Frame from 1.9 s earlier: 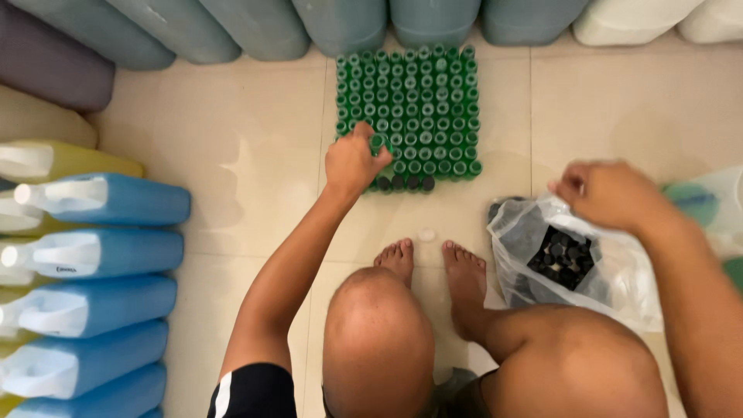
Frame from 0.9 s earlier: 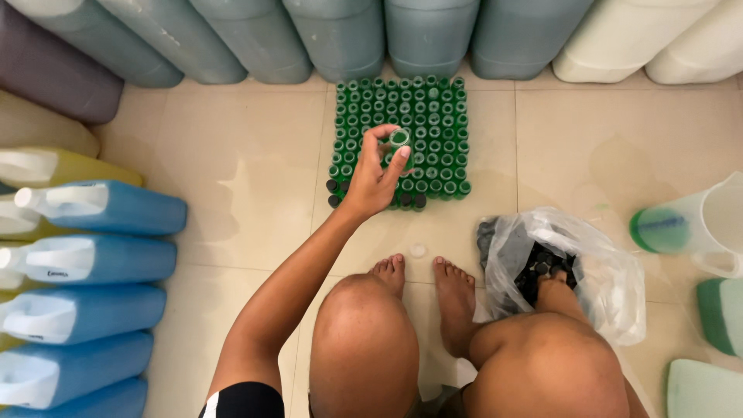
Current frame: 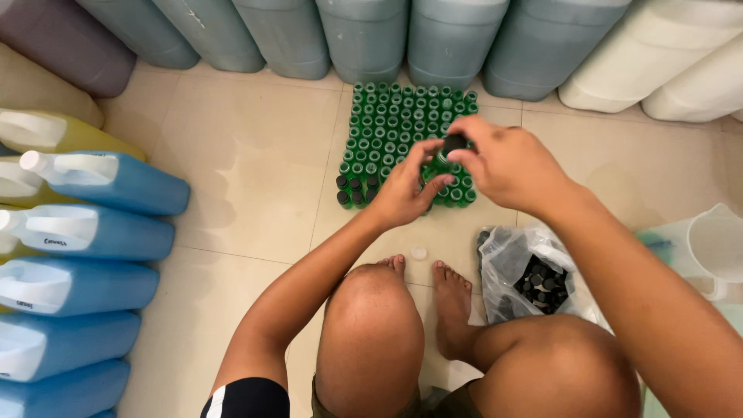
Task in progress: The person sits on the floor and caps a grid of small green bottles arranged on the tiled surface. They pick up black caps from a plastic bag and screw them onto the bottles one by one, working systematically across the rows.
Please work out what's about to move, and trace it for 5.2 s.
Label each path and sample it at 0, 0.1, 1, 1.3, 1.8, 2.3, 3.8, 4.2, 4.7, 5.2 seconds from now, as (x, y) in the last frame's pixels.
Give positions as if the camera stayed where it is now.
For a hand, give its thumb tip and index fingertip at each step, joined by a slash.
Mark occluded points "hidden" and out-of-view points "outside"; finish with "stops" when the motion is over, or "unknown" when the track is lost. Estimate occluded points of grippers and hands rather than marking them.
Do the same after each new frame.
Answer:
small green bottle: (439, 161) (435, 167) (428, 188) (421, 191) (418, 200) hidden hidden hidden hidden hidden
black bottle cap: (455, 144) (450, 151) (440, 176) (432, 177) (425, 189) hidden hidden hidden hidden hidden
left hand: (450, 178)/(442, 142) (446, 182)/(442, 150) (442, 193)/(442, 172) (439, 198)/(432, 179) (436, 204)/(430, 189) (429, 281)/(421, 272) (440, 279)/(416, 270) (446, 242)/(424, 239) (451, 209)/(449, 198) (433, 188)/(429, 171)
right hand: (457, 152)/(455, 129) (452, 163)/(448, 140) (430, 183)/(452, 171) (424, 184)/(441, 164) (428, 200)/(441, 181) (400, 249)/(424, 231) (392, 240)/(419, 237) (405, 193)/(435, 208) (423, 170)/(446, 188) (425, 156)/(441, 177)

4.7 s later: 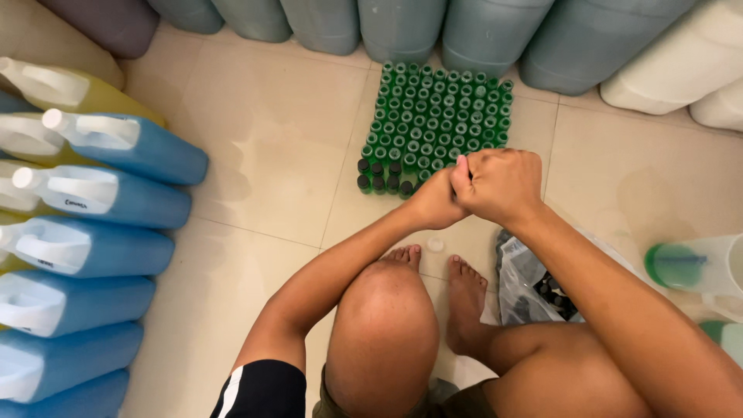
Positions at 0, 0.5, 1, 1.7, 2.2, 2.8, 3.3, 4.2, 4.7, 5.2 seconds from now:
left hand: (482, 205)/(480, 193) (466, 181)/(463, 162) (426, 169)/(414, 164) (411, 174)/(410, 160) (409, 180)/(403, 164) (404, 168)/(405, 168) (380, 159)/(378, 156) (362, 169)/(357, 165) (367, 170)/(368, 162) (374, 163)/(373, 164)
right hand: (459, 161)/(480, 182) (461, 147)/(475, 170) (452, 169)/(473, 180) (484, 179)/(500, 188) (498, 185)/(512, 195) (498, 188)/(513, 197) (498, 189)/(514, 198) stops

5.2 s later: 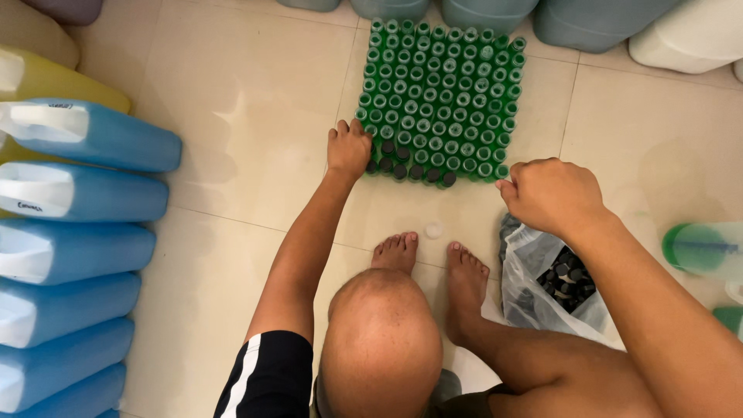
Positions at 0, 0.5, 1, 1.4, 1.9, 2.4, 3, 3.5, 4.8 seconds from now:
left hand: (366, 141)/(365, 142) (363, 135)/(363, 138) (354, 151)/(344, 145) (354, 148)/(347, 139) (354, 141)/(345, 135) (391, 155)/(376, 145) (387, 155)/(376, 144) (405, 162)/(394, 143) (422, 151)/(417, 154)
right hand: (508, 187)/(525, 195) (508, 187)/(525, 195) (506, 182)/(526, 195) (504, 183)/(525, 196) (509, 183)/(528, 196) (510, 184)/(530, 197) (513, 188)/(530, 197) (513, 191)/(530, 199) (542, 200)/(557, 211)

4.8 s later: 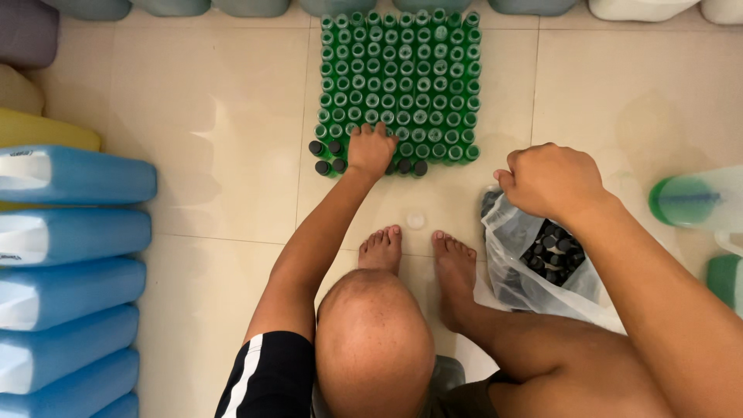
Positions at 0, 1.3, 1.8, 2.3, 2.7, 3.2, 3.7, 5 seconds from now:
small green bottle: hidden (396, 125) (415, 124) (434, 132) (424, 149) (409, 143) (421, 145) hidden
black bottle cap: hidden hidden hidden (570, 186) (480, 119) (433, 127) (444, 128) hidden
left hand: (391, 142)/(387, 145) (404, 129)/(388, 110) (428, 136)/(412, 109) (452, 143)/(435, 106) (438, 163)/(420, 123) (432, 146)/(420, 109) (438, 158)/(435, 112) (421, 296)/(417, 271)
right hand: (506, 176)/(523, 185) (558, 270)/(557, 254) (547, 262)/(553, 250) (555, 204)/(572, 178) (461, 148)/(452, 104) (430, 140)/(419, 107) (437, 138)/(433, 113) (364, 304)/(395, 252)

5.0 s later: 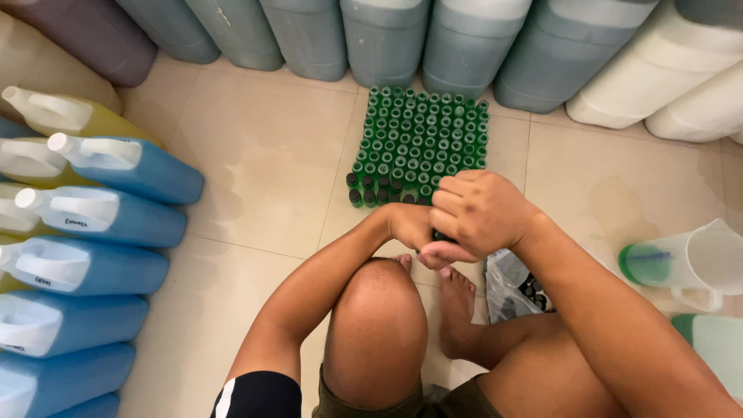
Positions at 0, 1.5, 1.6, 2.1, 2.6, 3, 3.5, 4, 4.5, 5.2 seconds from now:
small green bottle: hidden hidden hidden hidden hidden (440, 161) (407, 178) (406, 188) hidden hidden
black bottle cap: hidden hidden hidden hidden hidden (448, 155) (410, 170) (409, 181) (409, 187) (410, 190)
left hand: (449, 279)/(445, 264) (465, 168)/(457, 161) (456, 159)/(456, 151) (468, 185)/(461, 171) (464, 170)/(457, 149) (460, 168)/(439, 151) (419, 178)/(409, 167) (410, 189)/(409, 175) (408, 193)/(402, 181) (418, 188)/(405, 179)
right hand: (425, 251)/(446, 223) (460, 141)/(476, 170) (464, 133)/(471, 164) (440, 154)/(470, 168) (461, 137)/(474, 163) (480, 132)/(497, 161) (489, 174)/(504, 187) (495, 181)/(510, 190) (503, 190)/(515, 198) (504, 192)/(518, 200)

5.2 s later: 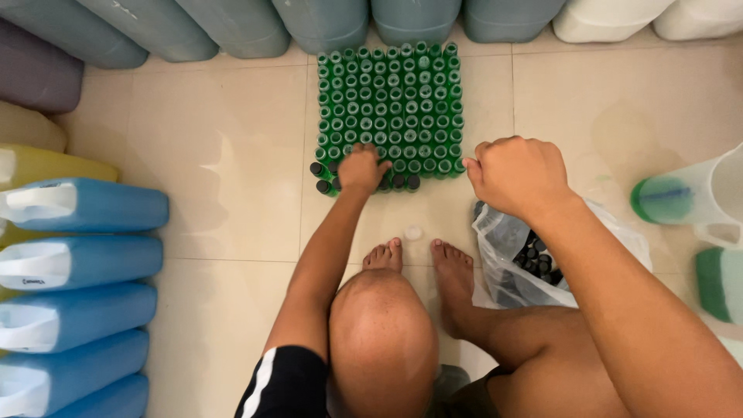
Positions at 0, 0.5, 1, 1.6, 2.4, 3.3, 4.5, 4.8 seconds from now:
left hand: (389, 165)/(373, 157) (363, 165)/(363, 161) (367, 159)/(365, 162) (386, 168)/(371, 161) (389, 172)/(373, 163) (379, 171)/(376, 174) (401, 174)/(389, 165) (401, 172)/(385, 157)
right hand: (474, 166)/(494, 170) (477, 167)/(497, 173) (483, 171)/(505, 179) (489, 169)/(510, 178) (496, 171)/(515, 180) (564, 267)/(573, 277) (538, 277)/(544, 270) (537, 282)/(545, 275)

